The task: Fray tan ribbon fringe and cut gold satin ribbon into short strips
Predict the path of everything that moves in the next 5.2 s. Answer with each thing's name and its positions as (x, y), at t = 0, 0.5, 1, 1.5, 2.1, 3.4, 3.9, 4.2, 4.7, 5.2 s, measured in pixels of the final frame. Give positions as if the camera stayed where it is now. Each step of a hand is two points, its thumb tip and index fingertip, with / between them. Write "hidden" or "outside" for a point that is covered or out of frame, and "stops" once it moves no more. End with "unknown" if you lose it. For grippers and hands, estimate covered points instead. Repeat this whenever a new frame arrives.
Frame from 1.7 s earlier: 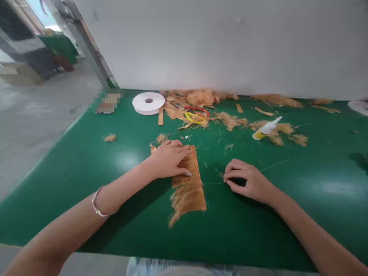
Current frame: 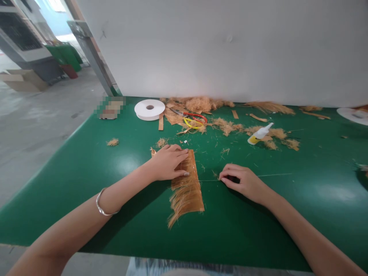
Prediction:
thin metal wire: (246, 178) (246, 179) (245, 183) (244, 186) (243, 187) (247, 184) (247, 183) (249, 181) (248, 179) (246, 176)
right hand: (223, 178)/(220, 182) (223, 183)/(222, 187) (225, 190)/(226, 196) (227, 195)/(228, 201) (227, 190)/(230, 196) (224, 189)/(225, 195) (224, 185)/(225, 191) (224, 182)/(225, 187) (222, 179)/(223, 183) (221, 174)/(221, 177)

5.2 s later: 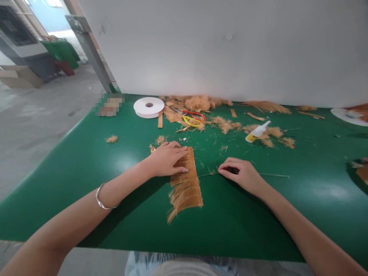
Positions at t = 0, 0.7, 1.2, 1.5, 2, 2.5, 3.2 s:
thin metal wire: (244, 172) (242, 165) (237, 157) (234, 152) (233, 150) (232, 146) (233, 147)
left hand: (188, 170)/(190, 153) (187, 171)/(190, 153) (187, 170)/(190, 150) (188, 170)/(190, 149) (186, 149)/(183, 141) (189, 151)/(183, 147) (186, 146)/(189, 148)
right hand: (220, 170)/(219, 173) (215, 159)/(215, 162) (213, 151)/(213, 154) (212, 146)/(212, 149) stops

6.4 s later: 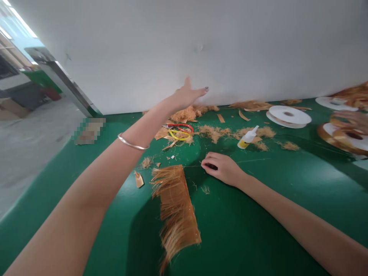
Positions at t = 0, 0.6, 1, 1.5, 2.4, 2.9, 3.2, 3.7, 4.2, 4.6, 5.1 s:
thin metal wire: (230, 163) (224, 163) (224, 164) (224, 165) (225, 167) (225, 167) (225, 167) (224, 165) (222, 163) stops
right hand: (205, 166)/(203, 167) (205, 165)/(203, 166) (205, 165)/(203, 167) (206, 167)/(204, 169) (206, 168)/(204, 170) (205, 168)/(203, 171) (205, 169)/(203, 171) (205, 168)/(203, 170) (193, 164)/(193, 166) (183, 166)/(184, 171) (182, 169)/(186, 171)

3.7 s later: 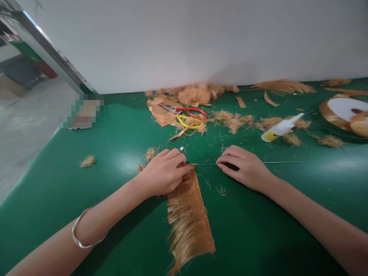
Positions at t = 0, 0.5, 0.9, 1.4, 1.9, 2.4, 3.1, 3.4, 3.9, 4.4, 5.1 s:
frayed tan ribbon piece: (187, 213) (188, 213) (188, 213) (189, 214) (189, 214) (190, 215) (190, 214) (190, 215) (189, 214) (190, 205) (190, 202)
thin metal wire: (246, 163) (246, 160) (244, 159) (243, 162) (242, 159) (240, 155) (244, 164) (245, 169) (245, 168) (245, 166) (243, 160)
left hand: (185, 171)/(192, 168) (182, 170)/(192, 168) (182, 170)/(189, 169) (183, 167)/(188, 164) (189, 167)/(188, 167) (188, 166)/(186, 168) (188, 165)/(183, 168) (189, 169)/(191, 167) (192, 169)/(194, 170) (190, 164)/(193, 167) (190, 161)/(193, 166)
right hand: (221, 164)/(217, 165) (207, 160)/(206, 161) (194, 160)/(195, 166) (192, 163)/(197, 166) (192, 166)/(196, 169) (192, 163)/(194, 166) (194, 165)/(197, 168) (193, 165)/(198, 169) (194, 165)/(197, 168) (192, 156)/(199, 163) (194, 158)/(201, 169)

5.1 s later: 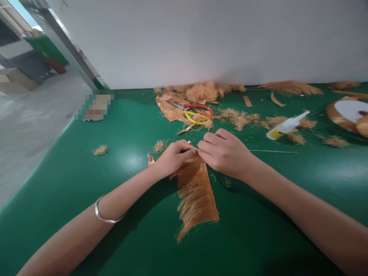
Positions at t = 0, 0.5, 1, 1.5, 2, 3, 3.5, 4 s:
frayed tan ribbon piece: (195, 191) (196, 191) (196, 191) (196, 192) (197, 185) (198, 182) stops
thin metal wire: (248, 150) (245, 146) (249, 151) (252, 151) (248, 140) (257, 160) (261, 161) (254, 150)
left hand: (197, 152)/(199, 157) (197, 152)/(198, 158) (201, 156)/(202, 159) (202, 155)/(203, 158) (198, 149)/(200, 152) (196, 150)/(199, 150) (202, 152)/(201, 151) (199, 145)/(197, 153)
right hand: (201, 147)/(207, 159) (201, 151)/(205, 161) (205, 154)/(206, 157) (205, 152)/(210, 157) (201, 143)/(206, 147) (202, 147)/(204, 151) (204, 149)/(209, 153) (203, 143)/(206, 147)

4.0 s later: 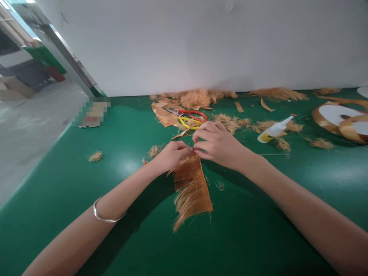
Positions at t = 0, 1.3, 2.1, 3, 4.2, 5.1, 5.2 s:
thin metal wire: (244, 153) (236, 171) (232, 171) (241, 164) (244, 163) (247, 161) (248, 162)

